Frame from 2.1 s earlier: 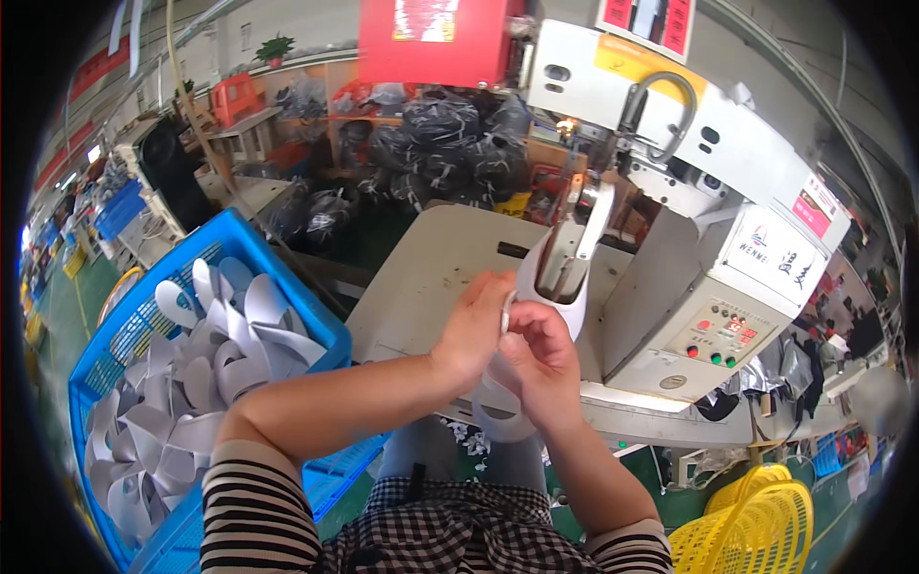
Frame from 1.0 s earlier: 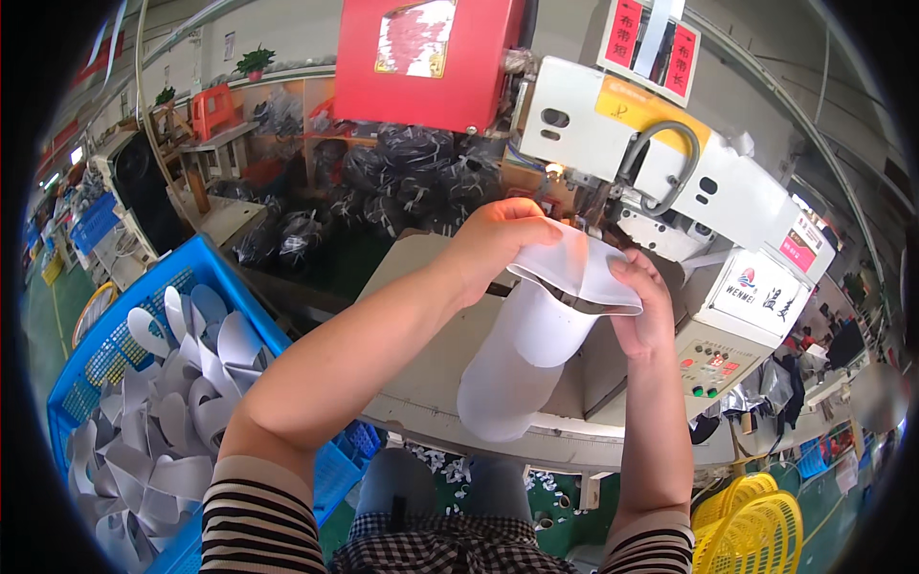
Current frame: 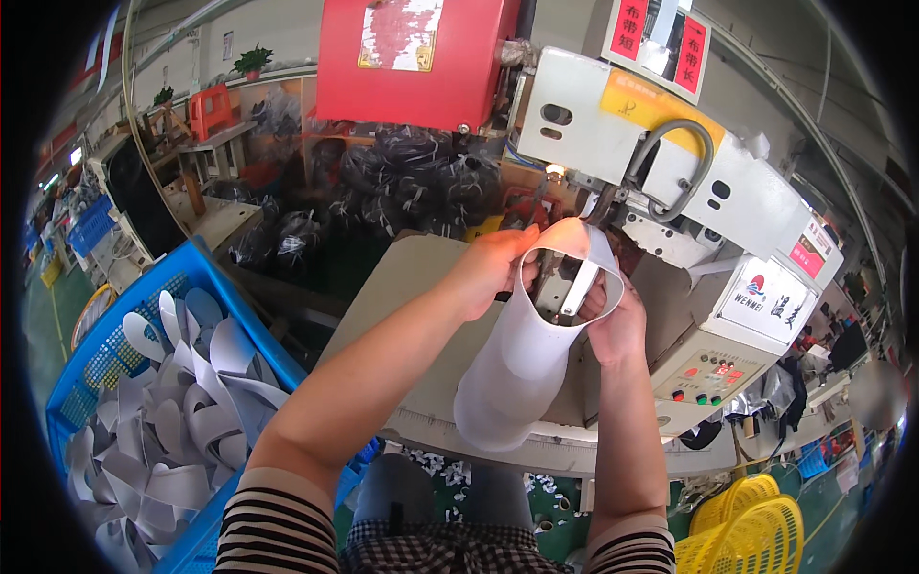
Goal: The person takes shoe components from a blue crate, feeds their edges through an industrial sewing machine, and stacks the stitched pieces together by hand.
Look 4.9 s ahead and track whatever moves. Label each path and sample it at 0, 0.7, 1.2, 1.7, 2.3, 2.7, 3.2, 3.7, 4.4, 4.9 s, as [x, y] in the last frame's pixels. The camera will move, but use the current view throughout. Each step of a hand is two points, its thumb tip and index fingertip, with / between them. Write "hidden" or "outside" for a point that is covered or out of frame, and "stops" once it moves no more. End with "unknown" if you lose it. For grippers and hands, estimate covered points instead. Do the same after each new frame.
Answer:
white shoe upper: [553, 309] [545, 326] [533, 349] [513, 351] [513, 351] [513, 351] [513, 351] hidden hidden hidden
white shoe upper: hidden hidden hidden hidden [245, 382] [410, 440] [540, 413] [573, 278] [550, 304] [546, 318]
white shoe upper: hidden hidden hidden hidden [207, 332] [86, 288] [432, 472] [483, 314] [460, 323] [464, 334]
left hand: [532, 226]/[530, 257] [523, 237]/[535, 256] [513, 259]/[505, 274] [363, 314]/[347, 316] [194, 315]/[198, 328] [79, 310]/[75, 283] [515, 423]/[521, 386] [534, 232]/[529, 230] [509, 238]/[521, 256] [513, 247]/[511, 264]
right hand: [617, 263]/[604, 282] [612, 269]/[588, 273] [595, 290]/[576, 297] [541, 418]/[544, 423] [231, 399]/[248, 392] [406, 425]/[404, 390] [562, 402]/[546, 377] [611, 262]/[607, 253] [619, 260]/[604, 283] [611, 262]/[595, 281]

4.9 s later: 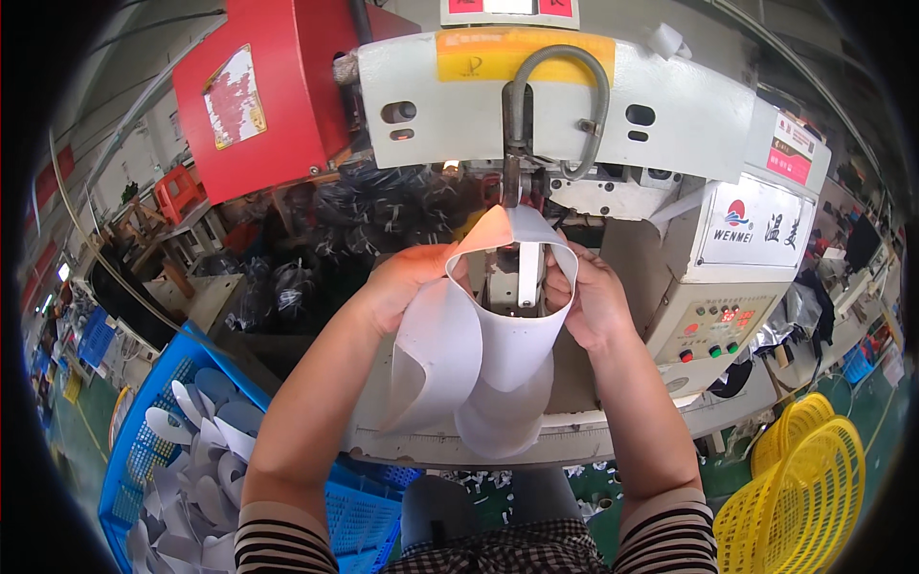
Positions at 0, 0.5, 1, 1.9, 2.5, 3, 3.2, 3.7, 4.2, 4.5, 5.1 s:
white shoe upper: [517, 313] [522, 328] [537, 345] [469, 321] hidden hidden hidden hidden hidden hidden hidden
white shoe upper: [435, 352] [449, 369] [484, 381] [467, 462] [498, 279] [502, 301] [506, 306] [505, 330] [515, 333] [504, 352] [469, 350]
left hand: [458, 251]/[464, 268] [454, 255]/[471, 272] [463, 277]/[480, 294] [421, 345]/[477, 356] [470, 231]/[463, 225] [459, 219]/[487, 232] [462, 221]/[476, 238] [467, 229]/[475, 256] [465, 248]/[488, 265] [472, 275]/[463, 278] [265, 452]/[257, 430]
right hand: [565, 235]/[554, 261] [554, 237]/[533, 249] [545, 260]/[547, 273] [497, 440]/[462, 396] [559, 222]/[548, 223] [574, 229]/[556, 240] [573, 230]/[561, 250] [561, 250]/[554, 257] [561, 245]/[543, 255] [558, 270]/[554, 269] [484, 451]/[481, 446]

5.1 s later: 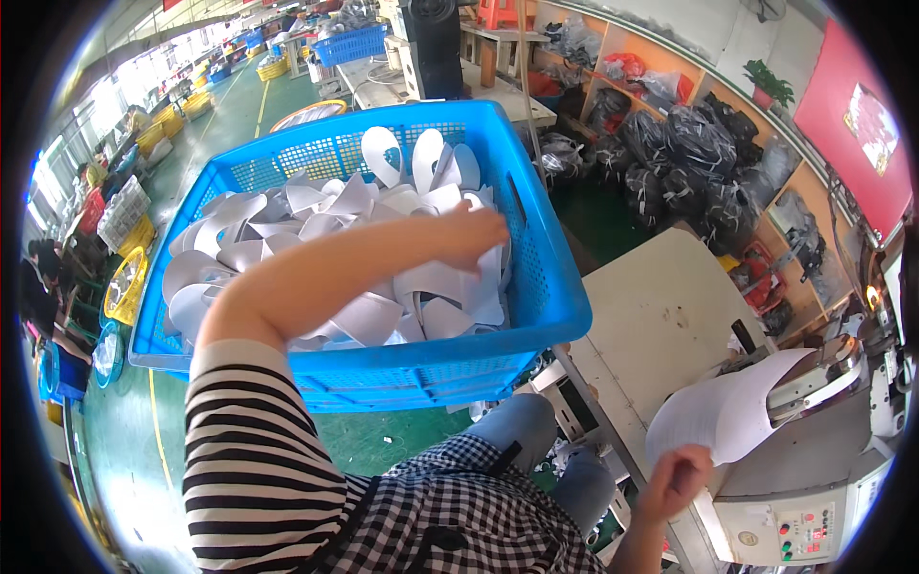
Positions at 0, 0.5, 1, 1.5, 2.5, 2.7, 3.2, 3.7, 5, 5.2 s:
white shoe upper: hidden [482, 179] [577, 225] [733, 352] [849, 487] hidden hidden [875, 388] [839, 413] [824, 406]
white shoe upper: hidden hidden hidden hidden [629, 330] [704, 337] [716, 325] [736, 284] [708, 343] [713, 346]
white shoe upper: hidden [442, 90] [521, 95] [503, 287] [545, 369] [653, 227] [692, 372] [744, 241] [726, 255] [741, 256]
left hand: [486, 265]/[502, 244] [437, 71]/[429, 70] [473, 45]/[482, 46] [495, 208]/[507, 176] [726, 324]/[736, 343] [805, 327]/[790, 364] [816, 333]/[805, 329] [808, 297]/[798, 304] [800, 334]/[795, 357] [796, 334]/[792, 359]
right hand: [673, 456]/[680, 453] [587, 355]/[595, 342] [563, 292]/[610, 251] [741, 447]/[757, 405] [798, 475]/[822, 431] [808, 458]/[826, 402] [836, 403]/[837, 390] [846, 387]/[840, 362] [826, 392]/[806, 381] [822, 396]/[800, 385]

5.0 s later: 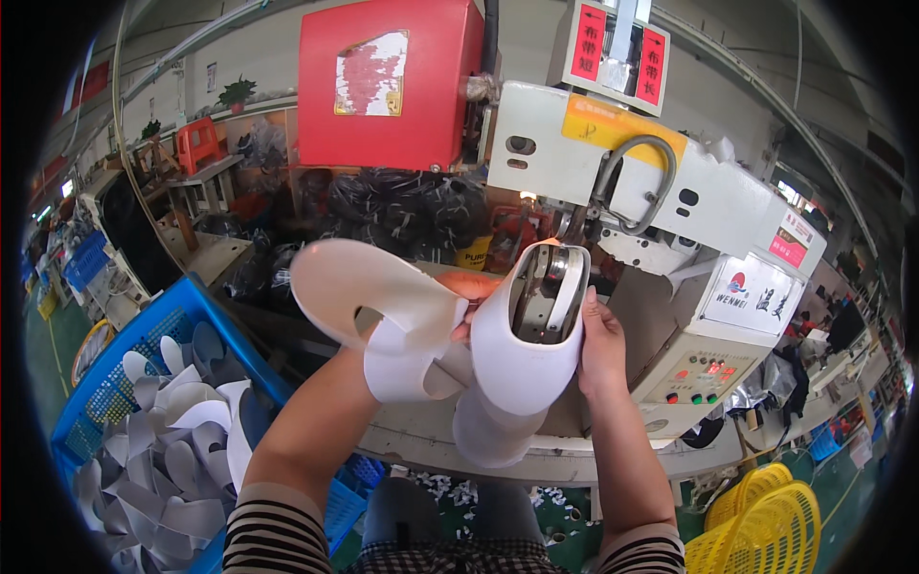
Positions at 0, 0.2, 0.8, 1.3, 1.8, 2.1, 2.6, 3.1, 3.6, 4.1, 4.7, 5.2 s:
white shoe upper: [527, 347] [532, 340] [514, 375] [514, 375] [514, 375] [514, 375] hidden hidden hidden hidden hidden hidden
white shoe upper: [409, 369] [427, 361] [533, 431] [520, 520] [553, 504] [537, 415] [551, 314] [544, 300] [540, 334] [541, 338] [535, 353] [530, 372]
white shoe upper: [370, 294] [395, 277] [443, 424] [445, 476] [337, 481] [449, 521] [423, 339] [439, 301] [438, 341] [446, 342] [461, 341] [387, 448]
left hand: [496, 287]/[509, 307] [501, 286]/[516, 306] [485, 327]/[463, 344] [500, 419]/[451, 418] [351, 366]/[365, 382] [534, 438]/[525, 407] [519, 264]/[503, 268] [512, 234]/[505, 255] [502, 276]/[517, 291] [509, 271]/[508, 303] [534, 294]/[526, 319] [374, 315]/[407, 342]
right hand: [589, 290]/[565, 298] [596, 291]/[572, 300] [580, 353]/[595, 336] [496, 467]/[509, 449] [561, 451]/[560, 424] [532, 428]/[542, 384] [619, 297]/[605, 289] [605, 263]/[592, 265] [606, 296]/[591, 307] [599, 299]/[583, 308] [585, 301]/[570, 312] [500, 455]/[472, 419]

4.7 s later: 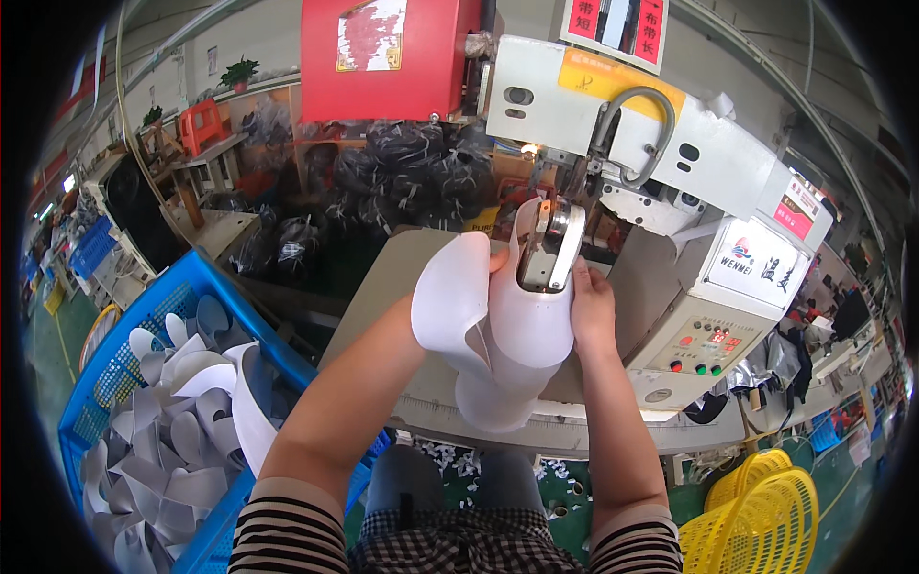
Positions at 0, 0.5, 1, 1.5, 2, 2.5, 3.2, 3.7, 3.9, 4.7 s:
white shoe upper: [531, 313] [525, 331] hidden hidden hidden hidden hidden hidden hidden hidden
white shoe upper: [454, 298] [376, 411] [528, 329] [548, 259] [542, 279] [541, 281] [539, 298] [503, 330] stops
white shoe upper: [251, 409] [251, 409] [251, 409] [251, 409] [251, 409] [251, 409] [251, 409] [251, 409] [251, 409] [361, 379]
left hand: [528, 250]/[520, 275] [361, 268]/[395, 295] [523, 262]/[517, 273] [533, 202]/[526, 206] [508, 210]/[523, 232] [511, 218]/[519, 237] [504, 223]/[510, 245] [492, 306]/[474, 295] [468, 419]/[464, 407] [235, 407]/[218, 382]
right hand: [583, 263]/[567, 274] [494, 418]/[466, 381] [593, 327]/[587, 302] [606, 226]/[599, 229] [599, 249]/[585, 254] [594, 253]/[586, 261] [592, 253]/[574, 260] [556, 325]/[577, 300] [355, 452]/[334, 424] [461, 368]/[437, 349]

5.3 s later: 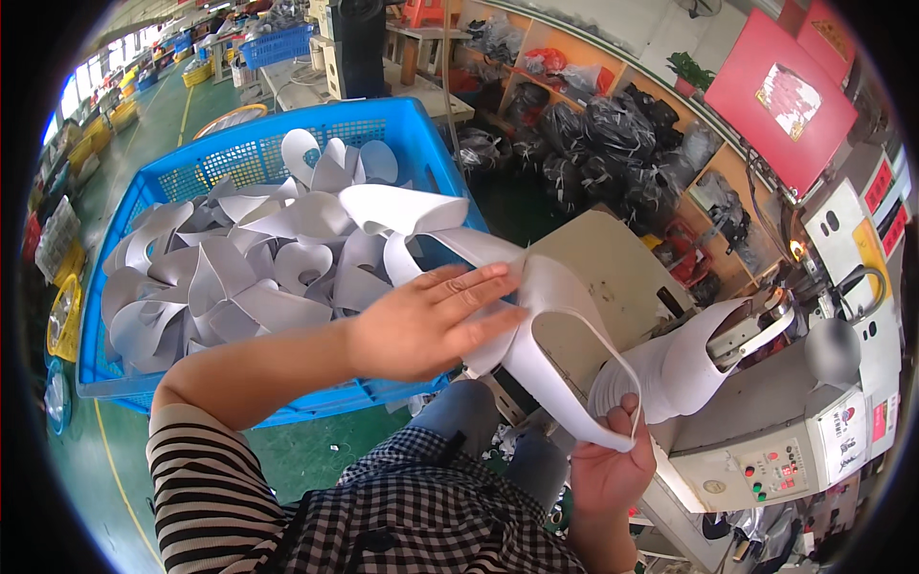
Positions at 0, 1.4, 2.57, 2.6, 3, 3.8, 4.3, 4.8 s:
white shoe upper: [572, 344] [749, 355] [735, 342] [735, 341] [731, 341] [709, 363] [702, 368] [702, 368]
left hand: [466, 340]/[508, 320] [757, 310]/[746, 308] [741, 270]/[736, 295] [742, 271]/[735, 296] [738, 275]/[728, 298] [691, 327]/[678, 316] [329, 281]/[349, 251] [208, 166]/[217, 155]
right hand: [643, 409]/[631, 393] [777, 369]/[774, 360] [763, 346]/[760, 343] [763, 346]/[760, 343] [763, 341]/[760, 334] [739, 370]/[732, 372] [432, 349]/[440, 329] [674, 324]/[666, 304]

